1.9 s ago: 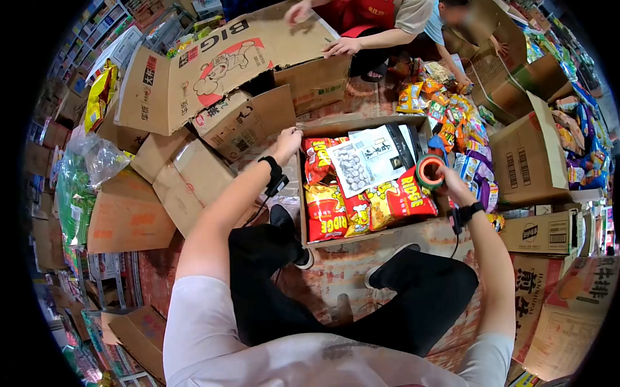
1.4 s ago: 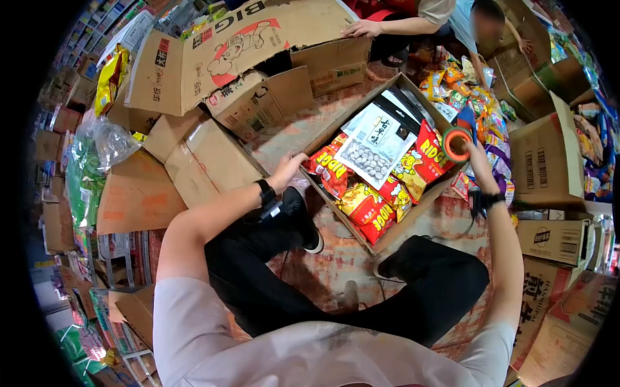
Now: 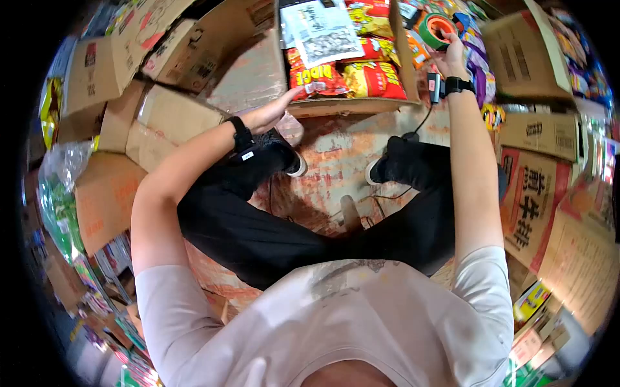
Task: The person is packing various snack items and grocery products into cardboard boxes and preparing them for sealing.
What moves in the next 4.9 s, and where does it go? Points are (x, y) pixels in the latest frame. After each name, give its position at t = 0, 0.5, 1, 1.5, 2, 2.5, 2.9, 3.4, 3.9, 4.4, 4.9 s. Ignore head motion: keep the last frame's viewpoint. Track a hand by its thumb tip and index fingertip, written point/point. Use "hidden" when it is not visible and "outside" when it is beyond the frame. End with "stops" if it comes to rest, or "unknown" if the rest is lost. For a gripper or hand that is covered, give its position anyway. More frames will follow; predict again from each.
open cardboard box filled with snack bags: (343, 50) (337, 49) (338, 43) (349, 40) (360, 48) (365, 38) stops
blue and orange tape dispenser: (433, 29) (425, 115) (413, 118) (392, 119) (332, 152) (257, 60) (287, 61) (335, 128) (330, 124) (276, 44) (252, 22)
left hand: (300, 85)/(303, 87) (322, 91)/(324, 96) (322, 94)/(323, 99) (367, 85)/(380, 101) (305, 72)/(296, 70) (210, 93)/(202, 91) (225, 89)/(219, 84) (290, 65)/(285, 51) (311, 53)/(315, 45) (230, 49)/(236, 53) (225, 45)/(230, 47)
right hand: (445, 31)/(438, 28) (425, 112)/(417, 107) (408, 113)/(398, 110) (380, 112)/(372, 114) (328, 162)/(343, 155) (259, 72)/(269, 57) (290, 71)/(295, 62) (339, 138)/(342, 133) (334, 135)/(337, 128) (279, 58)/(283, 45) (258, 27)/(259, 20)

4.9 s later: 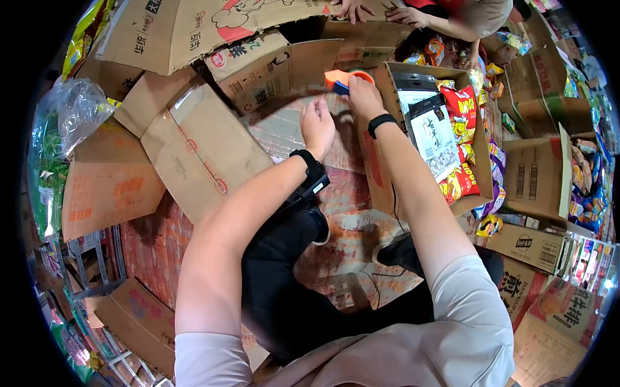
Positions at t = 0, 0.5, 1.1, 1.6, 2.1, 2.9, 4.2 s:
blue and orange tape dispenser: (347, 82) (390, 191) (566, 265) (560, 283) (535, 248) (518, 236) (521, 265)
left hand: (323, 99)/(323, 102) (212, 75)/(215, 63) unknown
right hand: (351, 91)/(354, 84) (398, 206)/(410, 188) (559, 274)/(567, 269) (554, 287)/(560, 274) (531, 257)/(533, 243) (515, 244)/(517, 233) (514, 270)/(521, 270)

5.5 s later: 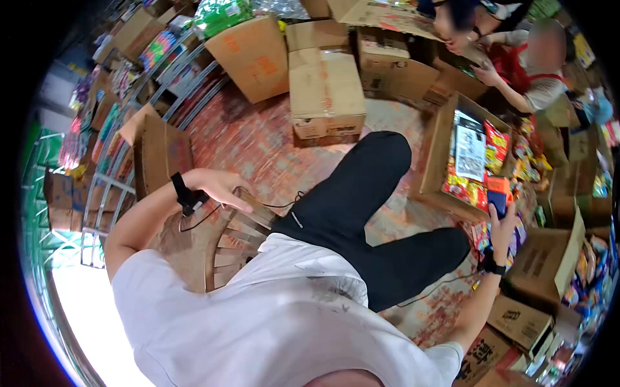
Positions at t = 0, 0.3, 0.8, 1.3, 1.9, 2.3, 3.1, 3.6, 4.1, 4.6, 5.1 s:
blue and orange tape dispenser: (498, 196) (490, 188) (479, 191) (500, 239) (485, 219) (484, 236) (498, 259) (506, 282) (516, 334) hidden outside
small wooden chair: (235, 242) (226, 251) (198, 285) (189, 279) hidden hidden hidden (288, 255) stops
left hand: (251, 207)/(248, 200) (226, 227)/(228, 213) (201, 269)/(196, 264) (214, 279)/(212, 274) (212, 302)/(212, 293) (230, 293)/(232, 286) (221, 283)/(225, 280) unknown
right hand: (493, 203)/(503, 205) (489, 194)/(495, 195) (475, 197)/(480, 199) (492, 245)/(498, 245) (478, 226)/(487, 224) (477, 242)/(486, 241) (489, 265)/(493, 263) unknown

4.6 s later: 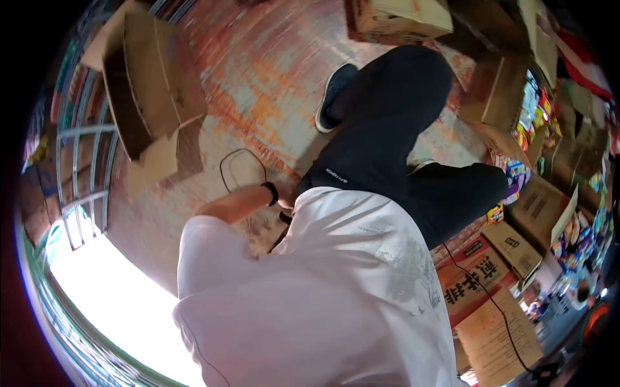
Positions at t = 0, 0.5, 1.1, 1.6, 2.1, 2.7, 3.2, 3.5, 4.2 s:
blue and orange tape dispenser: hidden (577, 308) (588, 193) (498, 86) (460, 20) (478, 75) (481, 74) (516, 98) (519, 120)
empty cardboard box with old tape and red logos: (399, 17) (399, 17) (399, 17) outside outside (396, 48) (410, 39) (456, 7) (405, 18)
left hand: (301, 208)/(308, 197) (269, 221)/(268, 217) outside outside outside (386, 6)/(369, 9) outside outside outside

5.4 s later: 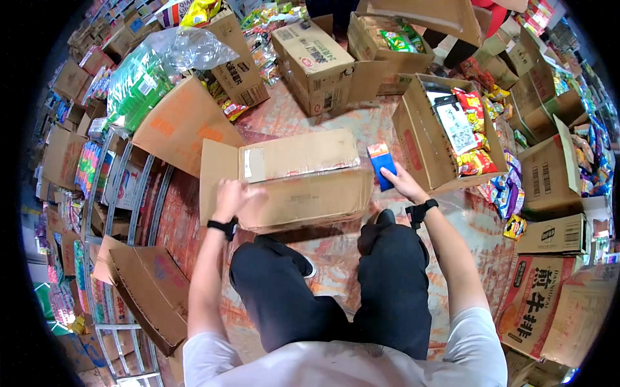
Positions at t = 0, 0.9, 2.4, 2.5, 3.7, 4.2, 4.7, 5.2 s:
blue and orange tape dispenser: (383, 165) (366, 192) (356, 228) (358, 227) (339, 182) (339, 166) (355, 147) (343, 141)
empty cardboard box with old tape and red logos: (298, 182) (298, 196) (310, 202) (309, 200) (285, 188) stops
left hand: (261, 191)/(244, 190) (328, 235)/(327, 222) (346, 190)/(343, 203) (344, 192)/(340, 204) (335, 214)/(345, 199) (338, 207)/(345, 190) (299, 153)/(326, 168) (310, 159)/(328, 183)
right hand: (382, 167)/(380, 167) (374, 202)/(375, 182) (362, 236)/(364, 218) (363, 234)/(366, 217) (346, 192)/(354, 176) (344, 173)/(346, 167) (358, 148)/(354, 146) (337, 158)/(343, 144)

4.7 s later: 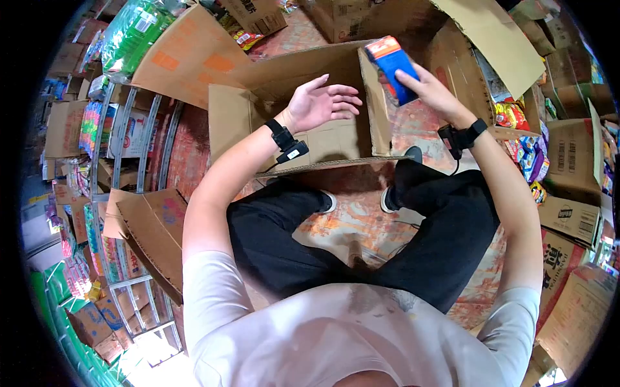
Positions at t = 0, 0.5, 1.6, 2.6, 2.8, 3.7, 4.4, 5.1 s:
blue and orange tape dispenser: (392, 70) (380, 60) (368, 65) (404, 59) (425, 62) (402, 67) (403, 66) (408, 67)
empty cardboard box with old tape and red logos: (305, 114) (305, 114) (305, 114) (307, 110) (317, 103) (306, 111) (301, 114) (298, 115)
left hand: (326, 72)/(357, 90) (340, 77)/(361, 106) (347, 80)/(352, 103) (383, 119)/(377, 116) (377, 119)/(373, 114) (349, 107)/(345, 109) (351, 115)/(346, 113) (350, 107)/(342, 113)
right hand: (397, 71)/(390, 69) (374, 77)/(380, 65) (362, 90)/(366, 72) (397, 84)/(408, 66) (404, 90)/(417, 71) (397, 93)/(406, 75) (395, 91)/(405, 73) (402, 91)/(411, 73)

